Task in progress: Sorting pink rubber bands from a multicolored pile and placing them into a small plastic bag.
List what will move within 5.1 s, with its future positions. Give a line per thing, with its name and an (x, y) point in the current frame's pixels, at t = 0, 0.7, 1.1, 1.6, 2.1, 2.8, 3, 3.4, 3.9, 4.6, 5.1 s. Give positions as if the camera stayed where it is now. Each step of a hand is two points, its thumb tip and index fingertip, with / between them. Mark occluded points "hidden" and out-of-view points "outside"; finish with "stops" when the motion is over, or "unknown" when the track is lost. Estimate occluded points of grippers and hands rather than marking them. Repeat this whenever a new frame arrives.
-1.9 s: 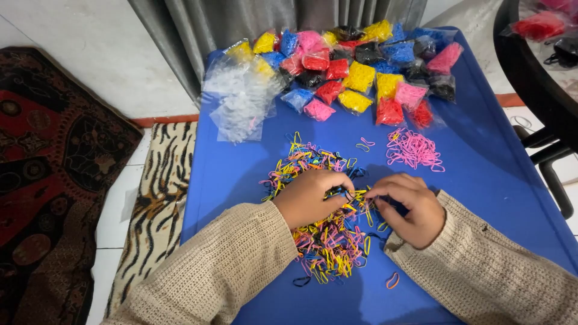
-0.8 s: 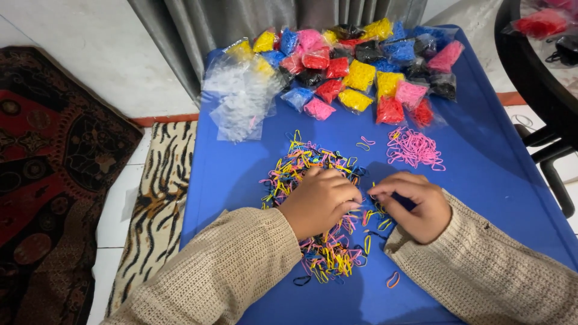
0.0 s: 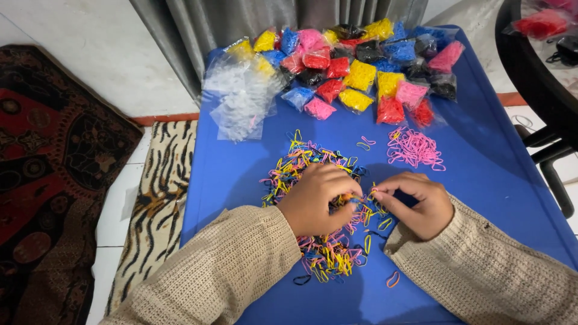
left hand: (356, 206)/(359, 197) (357, 207)/(353, 203) (360, 204)/(355, 202) (365, 207)/(363, 205) (359, 204)/(358, 206) (357, 203)/(365, 191) (350, 195)/(367, 181) (346, 194)/(366, 174) (354, 197)/(367, 176) (356, 201)/(361, 198) (359, 207)/(358, 204)
right hand: (374, 197)/(373, 191) (376, 193)/(377, 190) (369, 207)/(367, 201) (366, 208)/(369, 201) (375, 191)/(377, 189) (373, 204)/(370, 188) (367, 205)/(367, 188) (365, 208)/(366, 197) (375, 196)/(377, 196) (377, 195)/(373, 189) (362, 212)/(356, 209)

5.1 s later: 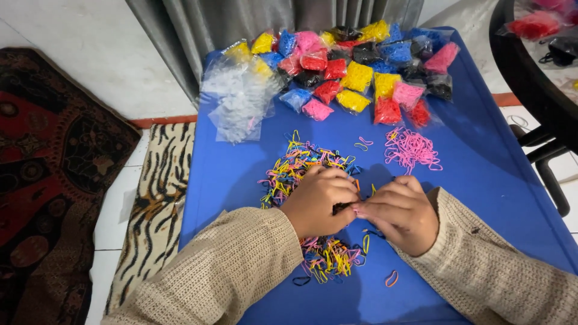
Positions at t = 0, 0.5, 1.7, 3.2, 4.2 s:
left hand: (357, 207)/(356, 204) (348, 199)/(344, 202) (346, 199)/(352, 193) (326, 246)/(337, 205) (349, 221)/(339, 218)
right hand: (360, 212)/(354, 210) (407, 162)/(407, 158) (350, 217)/(357, 207) (390, 201)/(378, 196) (352, 228)/(349, 220)

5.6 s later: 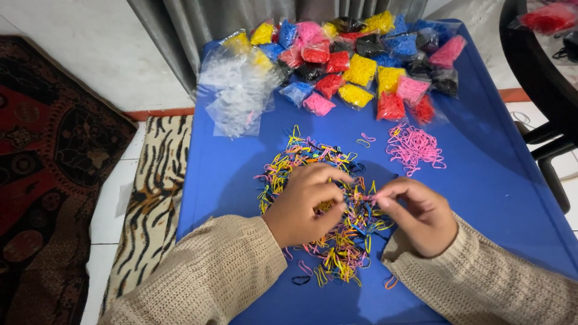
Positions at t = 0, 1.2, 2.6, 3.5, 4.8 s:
pile of multicolored rubber bands: (325, 212) (323, 210) (324, 207) (319, 210) (313, 189)
left hand: (343, 204)/(337, 209) (352, 219)/(347, 202) (366, 222)/(358, 191) (338, 281)/(357, 188) (381, 271)/(383, 215)
right hand: (378, 201)/(375, 196) (376, 211)/(362, 211) (362, 190)/(359, 184) (351, 244)/(354, 189) (394, 197)/(383, 184)

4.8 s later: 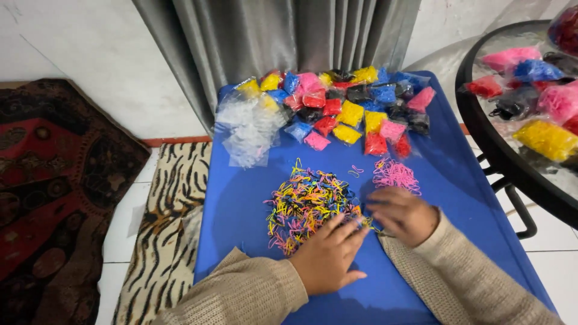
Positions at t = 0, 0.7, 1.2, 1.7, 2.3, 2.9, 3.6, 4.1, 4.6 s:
pile of multicolored rubber bands: (311, 209) (317, 224) (319, 235) (322, 238) stops
left hand: (365, 277)/(367, 231) (310, 210)/(290, 178) (304, 210)/(306, 185) (323, 208)/(321, 188) (341, 210)/(342, 203) (336, 198)/(343, 193) (338, 201)/(343, 194) (336, 201)/(342, 189) (327, 200)/(339, 199)
right hand: (376, 217)/(367, 207) (327, 202)/(334, 171) (342, 209)/(335, 202) (346, 204)/(339, 200) (339, 210)/(342, 201) (351, 201)/(352, 202) (344, 201)/(345, 196) (348, 196)/(348, 185) (363, 182)/(360, 178)

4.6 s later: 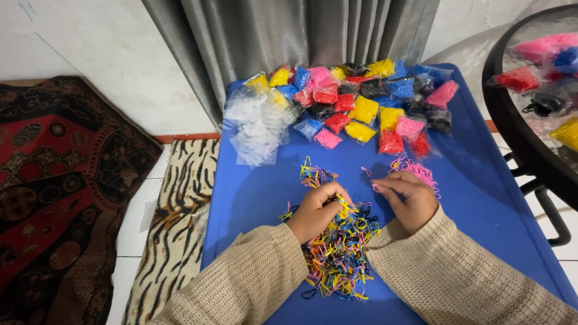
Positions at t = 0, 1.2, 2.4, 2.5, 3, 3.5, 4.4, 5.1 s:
small bunch of pink rubber bands: hidden hidden hidden hidden (360, 207) (366, 196) stops
left hand: (339, 204)/(351, 202) (328, 200)/(342, 187) (355, 220)/(352, 199) (355, 217)/(351, 202) (347, 205)/(351, 204) (344, 203)/(353, 187) (348, 201)/(349, 201) (350, 202)/(354, 200)
right hand: (378, 185)/(374, 180) (368, 215)/(357, 211) (372, 195)/(370, 186) (374, 194)/(367, 191) (360, 210)/(358, 204) (369, 198)/(366, 192) (366, 199)/(361, 195) (369, 197)/(364, 190)

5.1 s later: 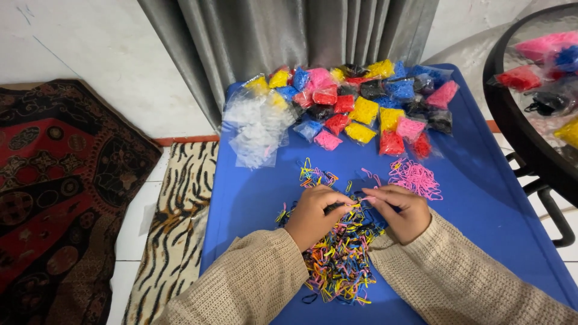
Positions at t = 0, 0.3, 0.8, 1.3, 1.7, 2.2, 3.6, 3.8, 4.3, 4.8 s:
pile of multicolored rubber bands: (338, 251) (338, 251) (338, 250) (338, 251) (337, 250) (336, 248) (338, 254) (338, 254) (338, 254) (324, 228)
small bunch of pink rubber bands: (367, 199) (362, 206) (372, 197) (361, 207) (364, 196) (386, 187) hidden hidden hidden hidden
left hand: (350, 204)/(354, 201) (352, 204)/(357, 202) (349, 200)/(351, 197) (355, 203)/(357, 199) (347, 200)/(349, 196) (334, 196)/(348, 199) (361, 227)/(361, 220) (361, 228)/(361, 220) (359, 225)/(364, 218) (386, 320)/(402, 289)
right hand: (369, 198)/(364, 192) (362, 205)/(358, 196) (371, 197)/(370, 191) (360, 209)/(358, 201) (367, 201)/(361, 195) (421, 178)/(404, 169) (411, 173)/(411, 164) (403, 169)/(404, 162) (424, 157)/(427, 157) (441, 152)/(439, 156)

